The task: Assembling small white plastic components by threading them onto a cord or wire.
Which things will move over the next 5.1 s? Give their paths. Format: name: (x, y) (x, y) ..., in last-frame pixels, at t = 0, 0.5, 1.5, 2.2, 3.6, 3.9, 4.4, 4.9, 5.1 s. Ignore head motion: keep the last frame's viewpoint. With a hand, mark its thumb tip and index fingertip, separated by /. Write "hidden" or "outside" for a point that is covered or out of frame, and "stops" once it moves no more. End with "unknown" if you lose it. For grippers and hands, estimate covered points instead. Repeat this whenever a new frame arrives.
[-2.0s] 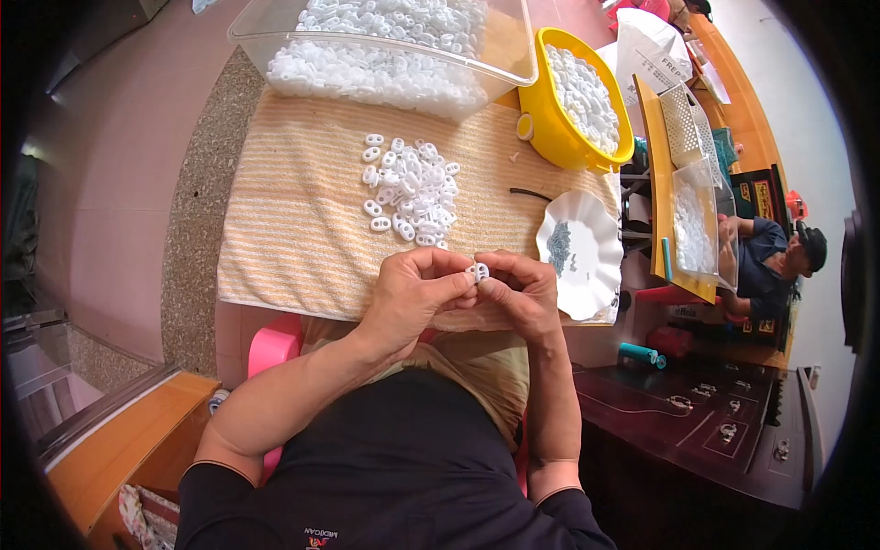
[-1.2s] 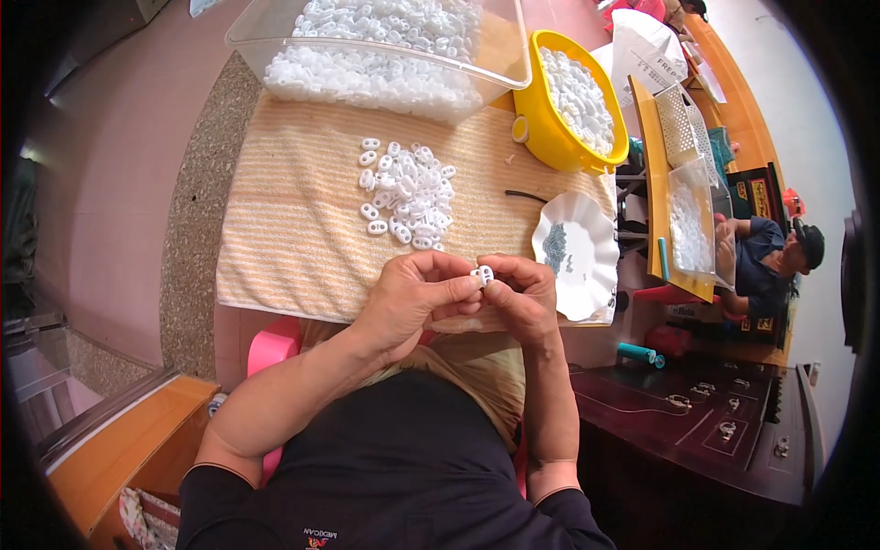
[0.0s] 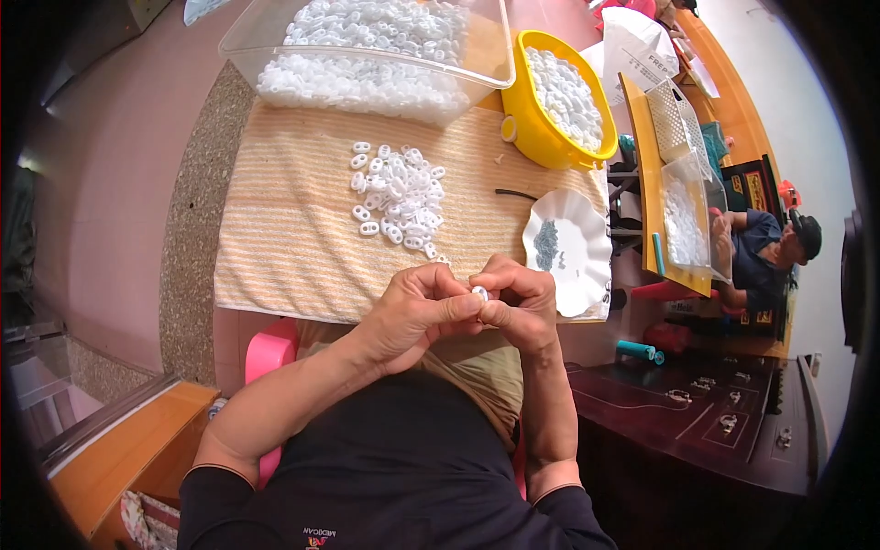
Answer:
white oval cord lock housing: (480, 294) (509, 249) hidden hidden hidden hidden hidden hidden hidden
white plastic cord lock insert: (443, 260) (443, 260) (443, 260) (463, 259) (477, 290) stops
tiny metal spring: hidden hidden hidden hidden hidden hidden hidden (548, 274) (501, 285)
left hand: (471, 297)/(466, 300) (464, 274)/(465, 278) (498, 328)/(490, 331) (488, 309)/(481, 311) (470, 287)/(475, 280) stops
right hand: (477, 309)/(472, 280) (505, 253)/(507, 249) (470, 253)/(471, 231) (469, 263)/(469, 256) (547, 285)/(552, 272) (587, 276)/(590, 259) (583, 271)/(582, 263) (552, 279)/(551, 272) (506, 287)/(502, 280)

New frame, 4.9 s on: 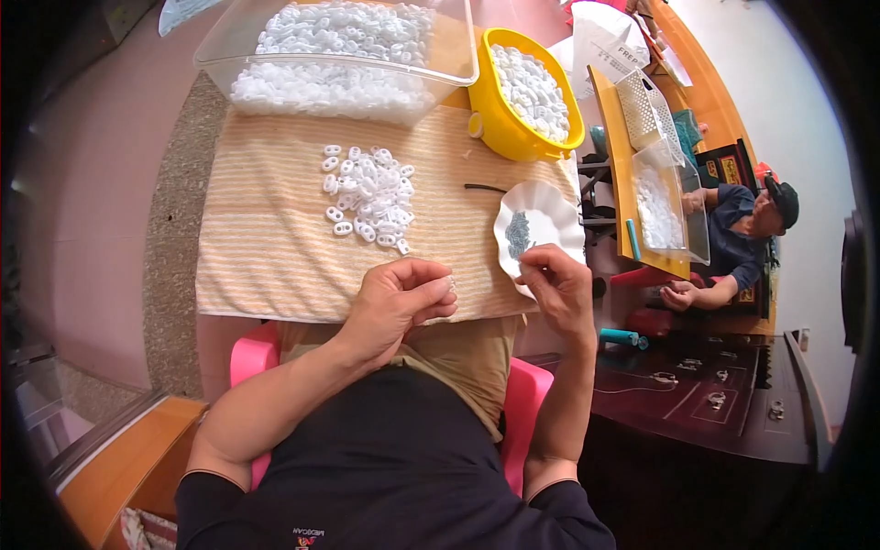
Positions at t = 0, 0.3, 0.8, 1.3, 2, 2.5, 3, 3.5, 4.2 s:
tiny metal spring: (521, 264) (475, 277) (458, 278) (456, 280) (456, 281) (454, 283) (450, 283) hidden hidden
right hand: (525, 268)/(524, 262) (479, 279)/(475, 272) (463, 279)/(458, 276) (462, 282)/(458, 278) (460, 282)/(456, 281) (457, 285)/(453, 285) (454, 285)/(450, 285) (457, 285)/(453, 290) (455, 284)/(451, 283)

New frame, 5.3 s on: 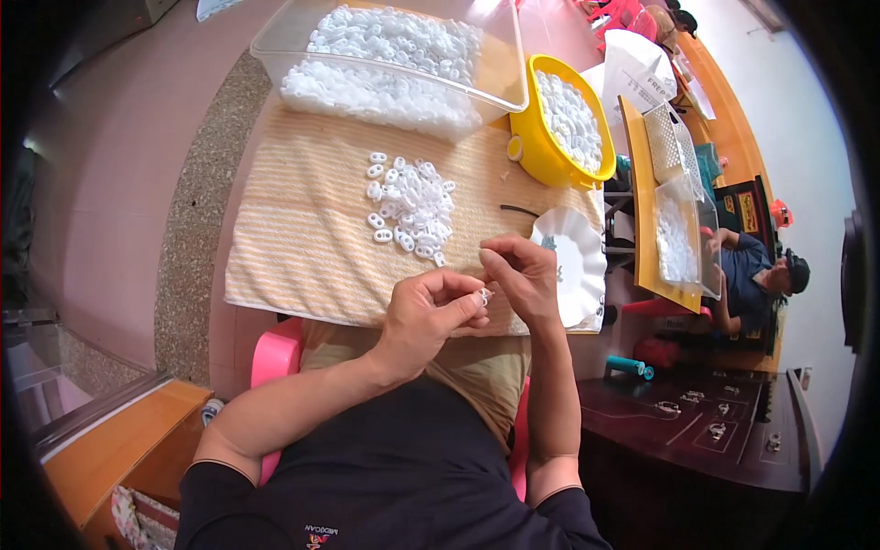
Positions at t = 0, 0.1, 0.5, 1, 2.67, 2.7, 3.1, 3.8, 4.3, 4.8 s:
white plastic cord lock insert: (485, 296) (488, 297) (489, 302) (485, 298) (479, 290) (479, 290) (475, 282) (471, 281) stops
tiny metal spring: (492, 293) (495, 296) (496, 299) (490, 295) (486, 287) (486, 287) (481, 278) (477, 275) stops
left hand: (478, 296)/(482, 291) (480, 299)/(485, 294) (483, 303)/(488, 297) (477, 300)/(481, 292) (472, 291)/(476, 285) (472, 290)/(476, 284) (467, 282)/(470, 276) stops
right hand: (486, 257)/(483, 252) (472, 253)/(470, 242) (449, 250)/(446, 232) (468, 245)/(467, 234) (473, 271)/(467, 250) (474, 272)/(467, 250) (474, 279)/(462, 249) (481, 272)/(480, 252) (485, 280)/(481, 257) (483, 286)/(478, 262)

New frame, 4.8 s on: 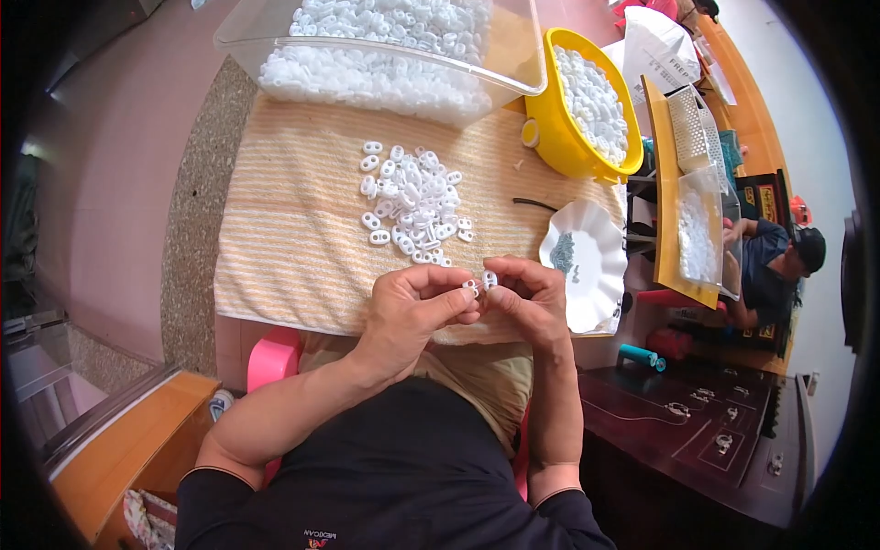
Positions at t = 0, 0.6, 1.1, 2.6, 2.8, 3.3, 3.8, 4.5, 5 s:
white oval cord lock housing: (490, 280) (490, 284) (489, 285) (489, 287) (488, 288) (482, 290) (481, 290) (489, 289) (493, 302)
left hand: (468, 291)/(472, 280) (466, 291)/(471, 283) (468, 293)/(471, 283) (468, 296)/(473, 285) (468, 296)/(473, 286) (469, 295)/(471, 285) (470, 292)/(470, 286) (474, 292)/(469, 288) (486, 307)/(479, 305)
right hand: (491, 290)/(486, 263) (492, 294)/(487, 267) (489, 295)/(484, 268) (491, 295)/(483, 271) (489, 298)/(482, 271) (484, 301)/(477, 273) (483, 301)/(476, 274) (493, 302)/(484, 272) (493, 315)/(489, 289)

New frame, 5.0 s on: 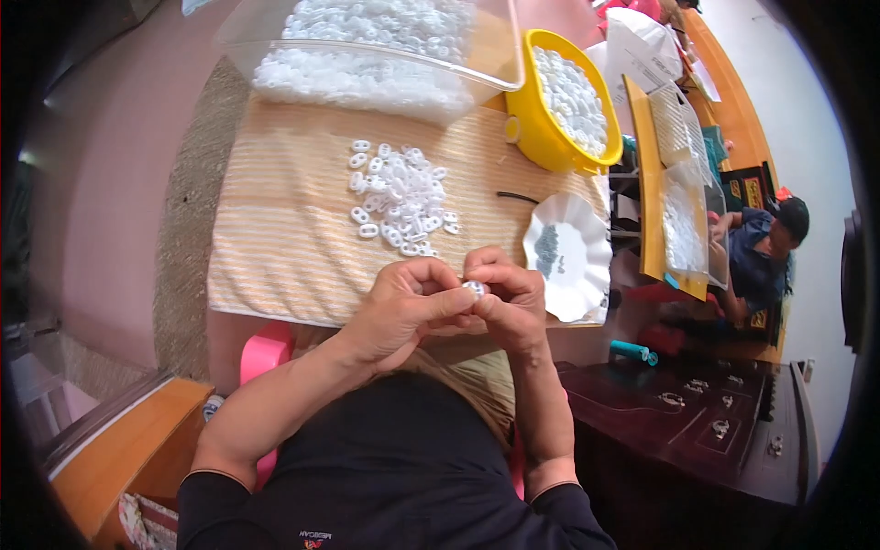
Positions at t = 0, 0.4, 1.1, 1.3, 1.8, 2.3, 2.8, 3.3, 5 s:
white oval cord lock housing: (473, 289) (453, 292) (462, 276) (499, 247) hidden hidden hidden hidden hidden
white plastic cord lock insert: hidden hidden hidden hidden hidden hidden (442, 228) (451, 269) hidden
left hand: (466, 292)/(459, 291) (447, 292)/(438, 294) (451, 277)/(453, 276) (453, 276)/(458, 273) (467, 296)/(470, 292) (477, 306)/(480, 304) (470, 297)/(472, 294) (443, 264)/(448, 264) unknown
right hand: (473, 303)/(468, 276) (456, 307)/(447, 280) (461, 289)/(460, 266) (501, 248)/(502, 234) (540, 173)/(543, 153) (450, 230)/(452, 220) (451, 233)/(455, 226) (457, 274)/(455, 262) (564, 273)/(566, 269)

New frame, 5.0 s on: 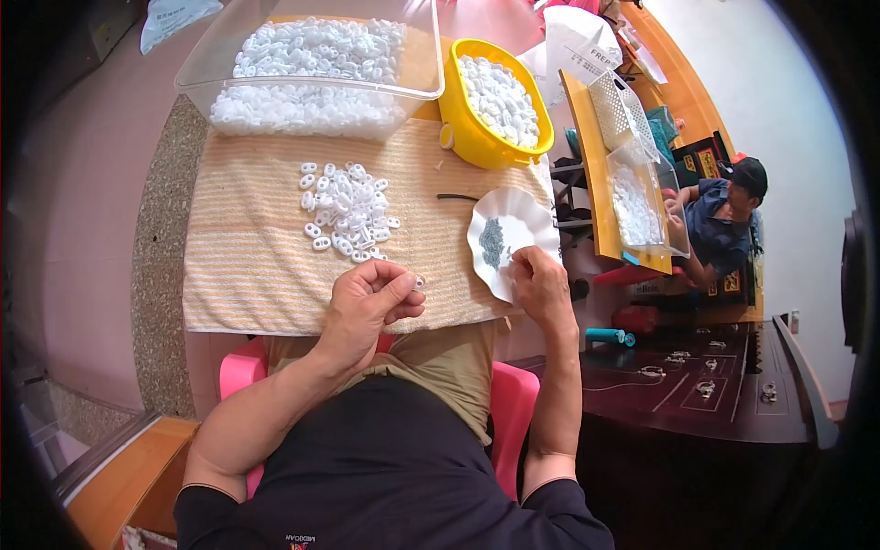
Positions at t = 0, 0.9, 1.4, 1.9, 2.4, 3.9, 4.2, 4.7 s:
tiny metal spring: hidden hidden hidden (516, 258) (458, 280) hidden (433, 291) (429, 292)
right hand: (520, 265)/(521, 260) (515, 256)/(520, 253) (516, 256)/(518, 252) (521, 259)/(520, 252) (462, 281)/(458, 273) unknown

